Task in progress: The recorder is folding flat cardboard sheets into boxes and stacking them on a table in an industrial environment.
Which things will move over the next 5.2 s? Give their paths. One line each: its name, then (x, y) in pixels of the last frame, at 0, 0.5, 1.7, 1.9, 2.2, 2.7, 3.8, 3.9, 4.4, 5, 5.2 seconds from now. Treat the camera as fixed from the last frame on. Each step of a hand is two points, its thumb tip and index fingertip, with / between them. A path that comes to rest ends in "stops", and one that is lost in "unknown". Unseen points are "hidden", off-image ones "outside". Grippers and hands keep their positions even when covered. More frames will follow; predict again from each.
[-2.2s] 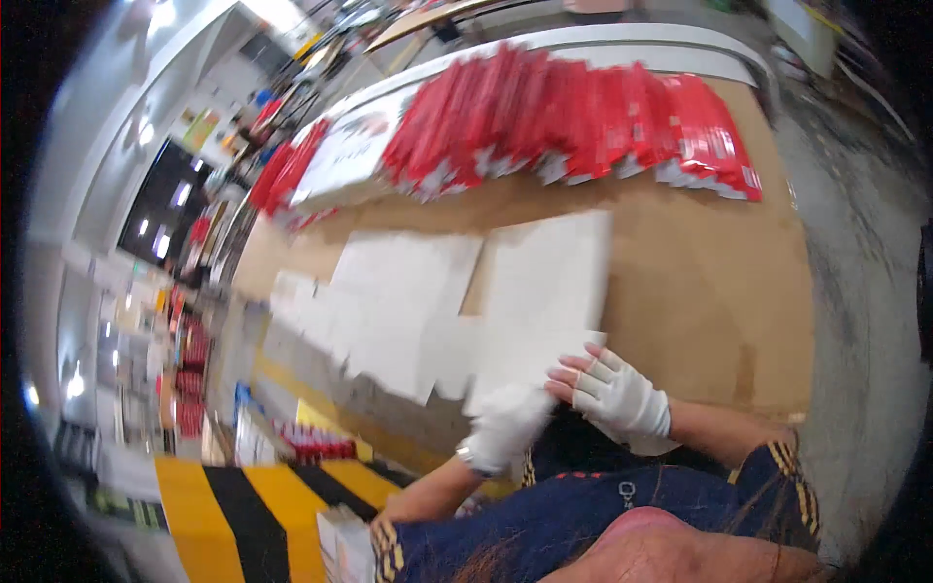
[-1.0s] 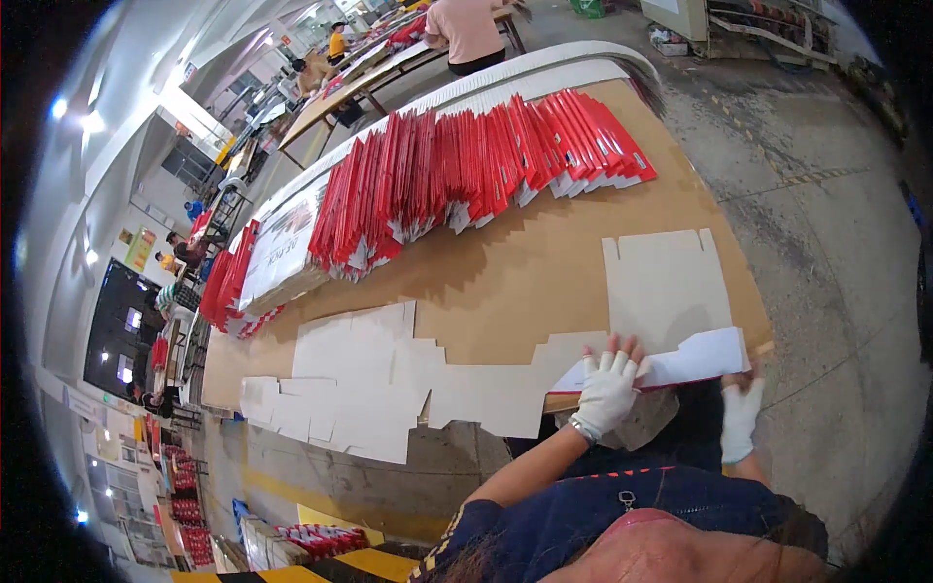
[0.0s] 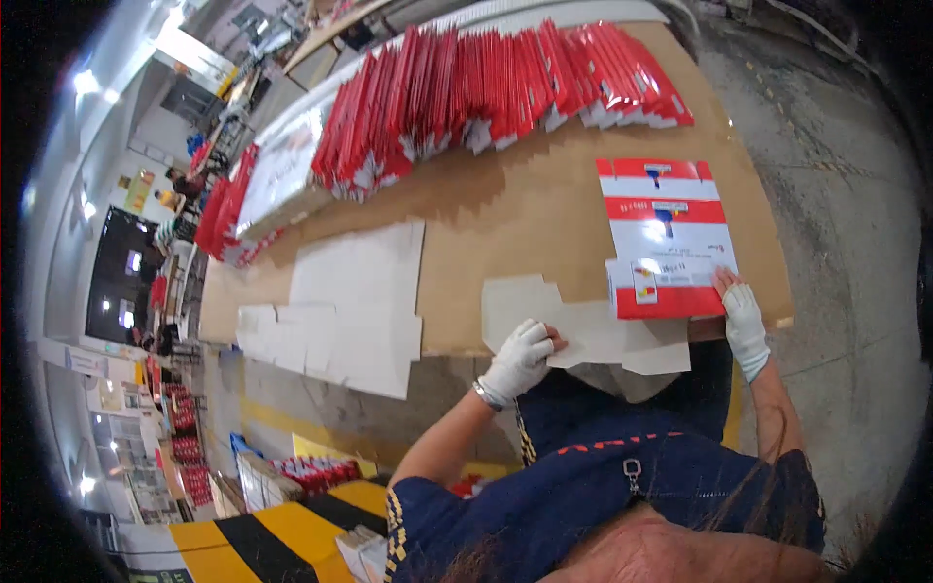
red and white cardboard box blank: (659, 255) (671, 247) (675, 251) (673, 249) (673, 246) (673, 247) (714, 99) (670, 83) (678, 76) hidden hidden
red and white cardboard box blank: (347, 309) (347, 309) (347, 309) (347, 309) (347, 309) (347, 309) (347, 309) (347, 309) (349, 292) (604, 274) (636, 266)
left hand: (550, 356)/(562, 347) (598, 347)/(582, 286) (591, 329)/(596, 285) (593, 324)/(595, 283) (593, 322)/(596, 284) (595, 327)/(596, 285) (411, 375)/(370, 327) (409, 396)/(361, 356) (360, 354)/(356, 349) (506, 343)/(518, 322) (531, 336)/(538, 314)
right hand: (727, 304)/(715, 277) (655, 345)/(643, 309) (658, 324)/(636, 304) (653, 329)/(633, 308) (648, 332)/(631, 309) unknown

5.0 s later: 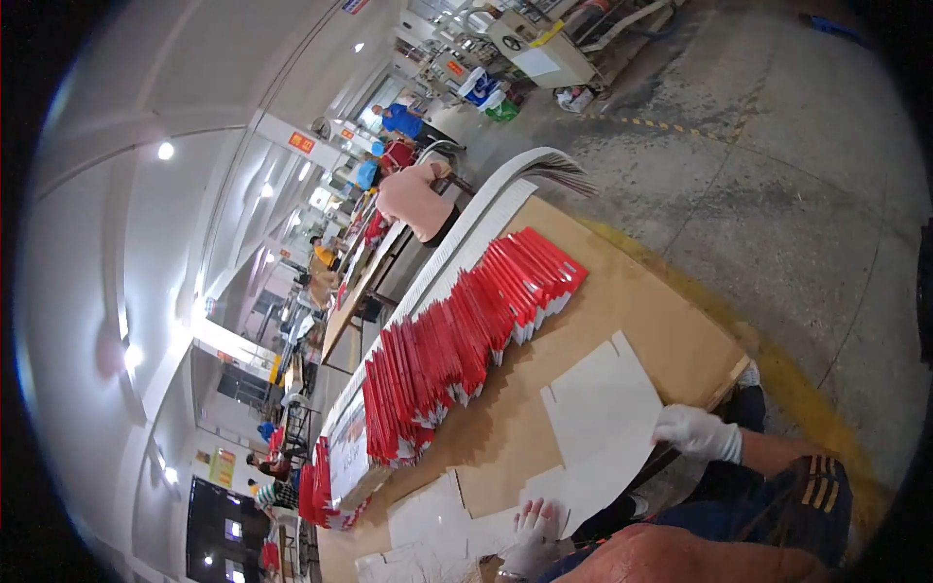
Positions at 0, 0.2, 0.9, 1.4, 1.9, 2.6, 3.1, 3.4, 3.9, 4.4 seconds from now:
red and white cardboard box blank: (598, 437) (620, 414) (635, 396) (641, 387) (688, 367) (614, 389) (609, 378) (623, 387) (634, 388) (620, 390)
left hand: (549, 523)/(550, 506) (567, 510)/(566, 492) (612, 492)/(621, 472) (632, 460)/(626, 439) (675, 454)/(669, 413) (598, 503)/(587, 473) (572, 490)/(571, 479) (597, 473)/(575, 448) (554, 515)/(539, 494) (552, 474)/(531, 467)
right hand: (665, 441)/(655, 442) (705, 415)/(695, 415) (712, 427)/(714, 375) (722, 393)/(747, 343) (677, 438)/(678, 424) (681, 408)/(666, 398) (686, 396)/(667, 384) (663, 447)/(637, 428) (659, 468)/(639, 443) (665, 445)/(639, 435)

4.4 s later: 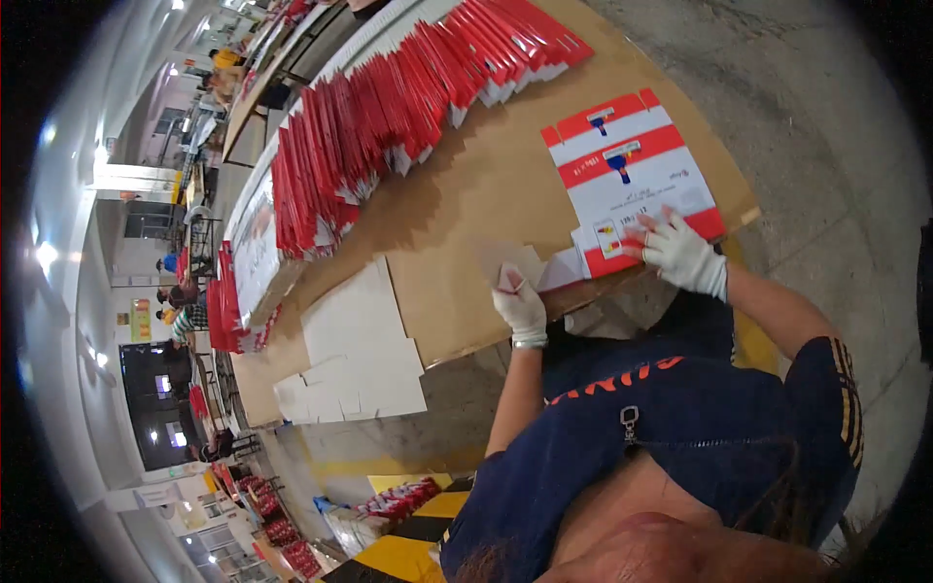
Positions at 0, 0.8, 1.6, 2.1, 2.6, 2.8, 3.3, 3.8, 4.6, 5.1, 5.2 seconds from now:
red and white cardboard box blank: (630, 189) (633, 191) (642, 191) (684, 126) (588, 21) (560, 22) (567, 27) hidden hidden hidden hidden
red and white cardboard box blank: (354, 350) (354, 350) (354, 350) (354, 350) (354, 350) (354, 350) (352, 342) (549, 249) (631, 220) (648, 202) (683, 213)
left hand: (519, 271)/(492, 259) (586, 282)/(575, 242) (581, 226)/(550, 201) (533, 271)/(516, 241) (450, 394)/(400, 375) (451, 404)/(402, 382) (394, 384)/(391, 382) (543, 355)/(540, 319) (601, 302)/(611, 283) (639, 276)/(629, 231) (655, 286)/(651, 236)
right hand: (653, 268)/(629, 248) (649, 266)/(624, 253) (664, 286)/(657, 264) (769, 170)/(763, 161) (642, 42)/(630, 32) (584, 46)/(580, 39) (614, 145)/(610, 134) (611, 295)/(601, 295) (711, 266)/(712, 235) (681, 271)/(691, 245) (664, 277)/(664, 256)

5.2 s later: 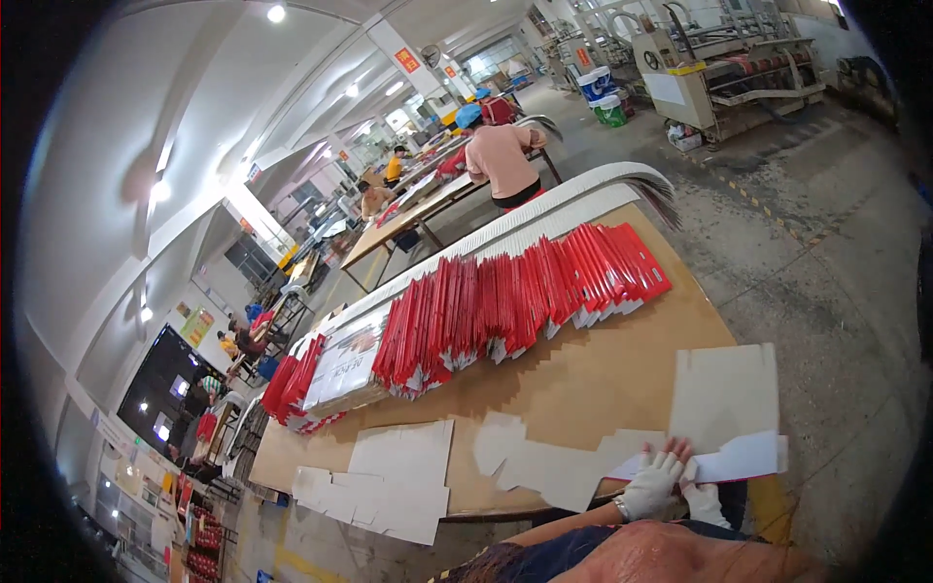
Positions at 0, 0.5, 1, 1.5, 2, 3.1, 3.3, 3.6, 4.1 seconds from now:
red and white cardboard box blank: (707, 426) (631, 411) (650, 403) (653, 397) (659, 420) (657, 414) (658, 415) (657, 414) (687, 424)
left hand: (672, 489)/(676, 445) (670, 505)/(673, 471) (567, 509)/(575, 492) (602, 474)/(589, 447) (543, 503)/(538, 478) (602, 486)/(597, 454) (603, 486)/(599, 456) (605, 482)/(596, 452) (651, 476)/(640, 451)
right hand: (682, 481)/(687, 464) (685, 450)/(676, 432) (714, 430)/(699, 416) (698, 449)/(674, 428) (672, 482)/(655, 457) (653, 479)/(630, 469) (653, 483)/(632, 472) (654, 482)/(633, 472) (676, 512)/(681, 498)

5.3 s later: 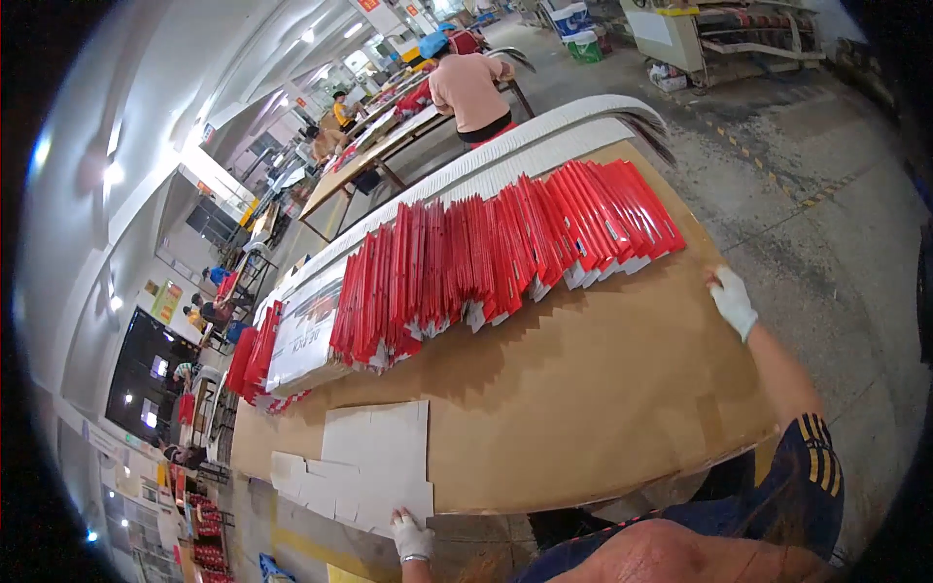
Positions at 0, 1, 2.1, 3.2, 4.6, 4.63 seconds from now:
red and white cardboard box blank: (367, 463) (629, 434) (676, 411) (658, 408) (669, 408) (670, 404)
left hand: (432, 529)/(400, 510) (543, 508)/(552, 480) (658, 474)/(661, 436) (566, 494)/(575, 483) (585, 475)/(582, 441) (592, 481)/(596, 443)
right hand: (711, 283)/(707, 271) (713, 473)/(702, 474) (736, 460)/(748, 442) (735, 421)/(719, 402) (673, 463)/(648, 452) (673, 462)/(648, 452)

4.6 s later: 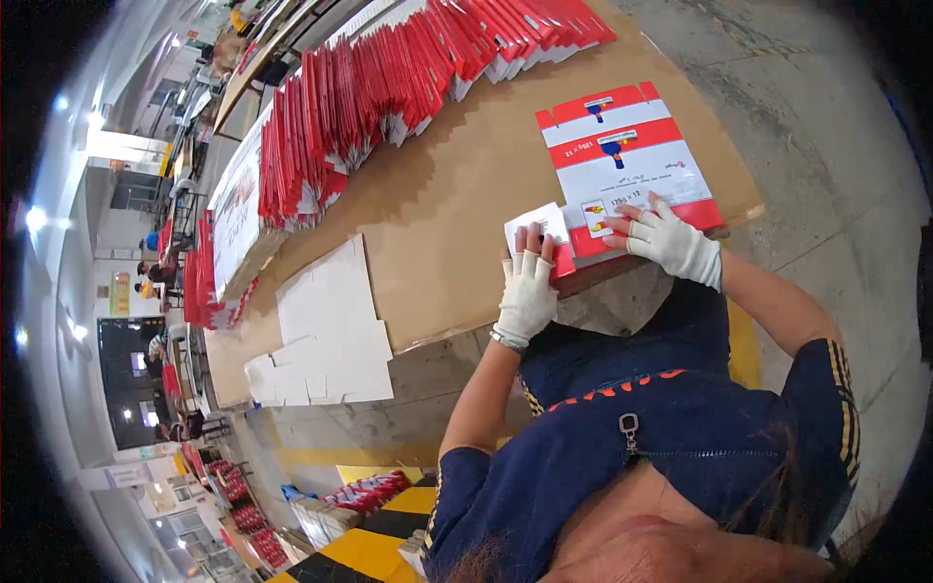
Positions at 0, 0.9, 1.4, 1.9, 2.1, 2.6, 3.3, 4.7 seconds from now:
red and white cardboard box blank: (624, 172) (622, 169) (662, 152) (621, 22) (574, 12) outside hidden hidden
red and white cardboard box blank: (325, 329) (325, 329) (325, 329) (325, 329) (325, 329) (339, 319) (435, 258) (657, 203)
flat white cardboard box blank: hidden hidden hidden hidden hidden hidden (471, 325) (454, 260)
left hand: (555, 282)/(549, 234) (577, 253)/(554, 211) (634, 281)/(622, 245) (392, 381)/(361, 369) (384, 380)/(359, 370) (368, 369)/(365, 368) (438, 340)/(396, 343) (573, 272)/(574, 259)
right hand: (640, 249)/(610, 238) (635, 261)/(610, 247) (726, 242)/(728, 239) (668, 38)/(660, 27) (595, 33)/(592, 29) (564, 195)/(537, 171) (473, 278)/(457, 267) (742, 252)/(735, 236)

